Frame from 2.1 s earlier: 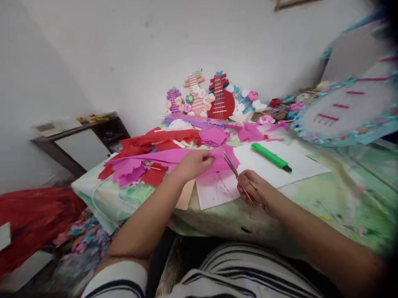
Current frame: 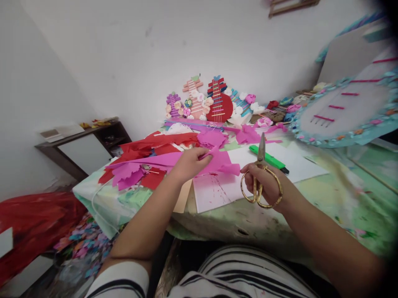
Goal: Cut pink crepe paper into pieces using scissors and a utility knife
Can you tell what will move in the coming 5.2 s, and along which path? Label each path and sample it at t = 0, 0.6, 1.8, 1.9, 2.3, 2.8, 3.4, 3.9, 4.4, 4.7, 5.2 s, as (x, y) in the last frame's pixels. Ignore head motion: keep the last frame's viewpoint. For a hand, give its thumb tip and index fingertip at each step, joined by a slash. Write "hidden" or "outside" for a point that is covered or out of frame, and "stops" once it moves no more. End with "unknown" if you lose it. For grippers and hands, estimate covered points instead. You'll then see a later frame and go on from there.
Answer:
gold-handled scissors: (261, 170) (234, 162) (246, 172) (246, 175) (238, 195) (251, 189) (226, 181) (225, 175) (222, 173) (223, 175) (226, 176)
long pink crepe paper sheet: (180, 161) (204, 163) (199, 163) (200, 163) (199, 164) (200, 164) (196, 162) (193, 161) stops
left hand: (210, 157)/(205, 163) (206, 158)/(197, 164) (198, 145)/(195, 149) (199, 148)/(197, 151) (201, 151)/(198, 155) (202, 150)/(199, 153) (201, 146)/(195, 150) (199, 144)/(195, 149) (200, 143)/(195, 148) (200, 143)/(196, 147) (200, 140)/(197, 144)
right hand: (247, 167)/(243, 172) (225, 169)/(230, 161) (246, 179)/(249, 173) (247, 180)/(247, 174) (238, 205)/(241, 186) (242, 186)/(246, 194) (220, 167)/(218, 189) (218, 162)/(215, 180) (214, 163)/(215, 178) (213, 167)/(216, 180) (217, 166)/(219, 183)

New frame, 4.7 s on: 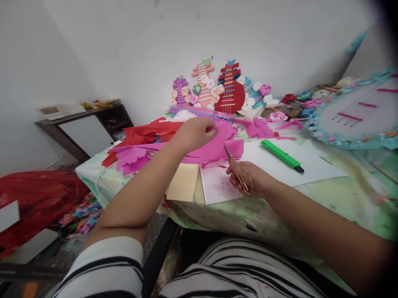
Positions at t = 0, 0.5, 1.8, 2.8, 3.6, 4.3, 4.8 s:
gold-handled scissors: (236, 168) (239, 169) (241, 170) (247, 168) (243, 166) (249, 167) (256, 140)
right hand: (227, 159)/(228, 173) (231, 158)/(230, 175) (238, 153)/(230, 174) (242, 150)/(233, 173) (239, 149)/(232, 172) (245, 150)/(237, 172) (237, 155)/(247, 146)

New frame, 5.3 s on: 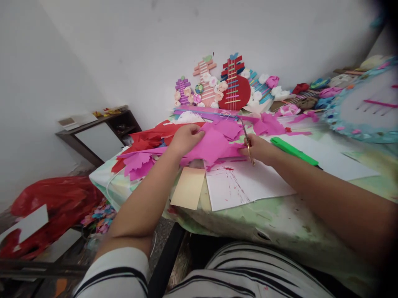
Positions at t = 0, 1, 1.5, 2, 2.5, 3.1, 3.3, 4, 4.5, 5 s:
gold-handled scissors: (247, 141) (251, 149) (278, 167) (238, 172) (242, 169) (241, 164) (241, 164) (241, 156) (240, 161) (231, 163)
long pink crepe paper sheet: (205, 147) (196, 151) (205, 161) (203, 160) stops
left hand: (205, 132)/(201, 138) (224, 155)/(223, 154) (237, 211)/(240, 203) (233, 222)/(236, 213) (241, 226)/(237, 210) (239, 200)/(232, 180) (238, 198)/(231, 179) (239, 200)/(231, 179) (247, 237)/(239, 196) (224, 214)/(229, 204)
right hand: (240, 152)/(244, 146) (240, 153)/(246, 149) (271, 177)/(273, 172) (238, 178)/(241, 173) (243, 175)/(243, 171) (244, 172)/(242, 169) (243, 171)/(242, 168) (241, 165)/(242, 160) (235, 169)/(237, 163) (232, 169)/(233, 165)

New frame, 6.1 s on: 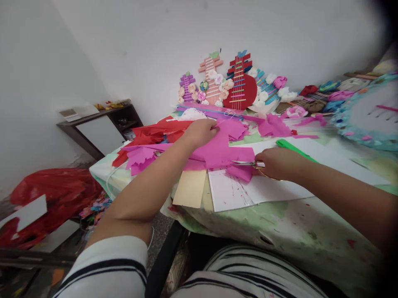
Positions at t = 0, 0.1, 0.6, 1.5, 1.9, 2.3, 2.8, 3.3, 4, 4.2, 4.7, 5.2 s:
gold-handled scissors: (253, 165) (255, 164) (252, 164) (249, 167) (248, 167) (248, 167) (249, 168) (241, 167) (235, 168) (237, 168) (238, 168) (234, 168)
right hand: (256, 170)/(260, 168) (256, 170)/(262, 167) (253, 170)/(255, 166) (251, 172)/(256, 171) (255, 171)/(256, 172) (254, 170)/(259, 170) (248, 176)/(256, 171) (239, 177)/(248, 170) (235, 179)/(242, 172) (238, 178)/(245, 172) (237, 176)/(247, 171) (233, 178)/(242, 171)

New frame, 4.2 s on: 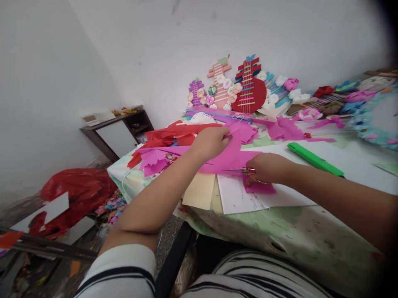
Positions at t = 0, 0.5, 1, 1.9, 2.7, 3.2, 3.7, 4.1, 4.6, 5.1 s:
gold-handled scissors: (246, 171) (248, 172) (243, 171) (237, 173) hidden hidden (307, 171) (255, 163) (298, 207) (314, 195)
right hand: (247, 181)/(254, 176) (246, 180)/(256, 175) (242, 182)/(251, 175) (236, 182)/(244, 176) unknown

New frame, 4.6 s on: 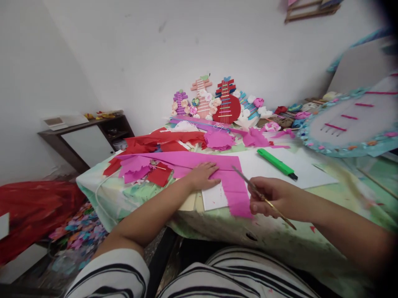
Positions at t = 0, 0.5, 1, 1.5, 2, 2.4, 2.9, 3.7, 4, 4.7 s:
gold-handled scissors: (260, 195) (274, 188) (279, 187) (267, 178) (267, 170) (268, 173) (290, 189) (276, 161) (339, 177) (255, 221)
left hand: (221, 180)/(220, 166) (249, 232)/(247, 208) (232, 163)/(232, 167) (225, 144)/(223, 147) (225, 147)/(223, 150) (227, 147)/(225, 151) (245, 219)/(250, 216) (253, 217)/(255, 212) (267, 186)/(268, 185) (253, 157)/(256, 155)
right hand: (250, 202)/(256, 199) (275, 196)/(279, 188) (279, 196)/(287, 186) (266, 185)/(273, 176) (264, 178)/(269, 167) (266, 181)/(273, 172) (279, 190)/(280, 192) (280, 144)/(252, 156) (349, 180)/(301, 169) (261, 199)/(235, 213)

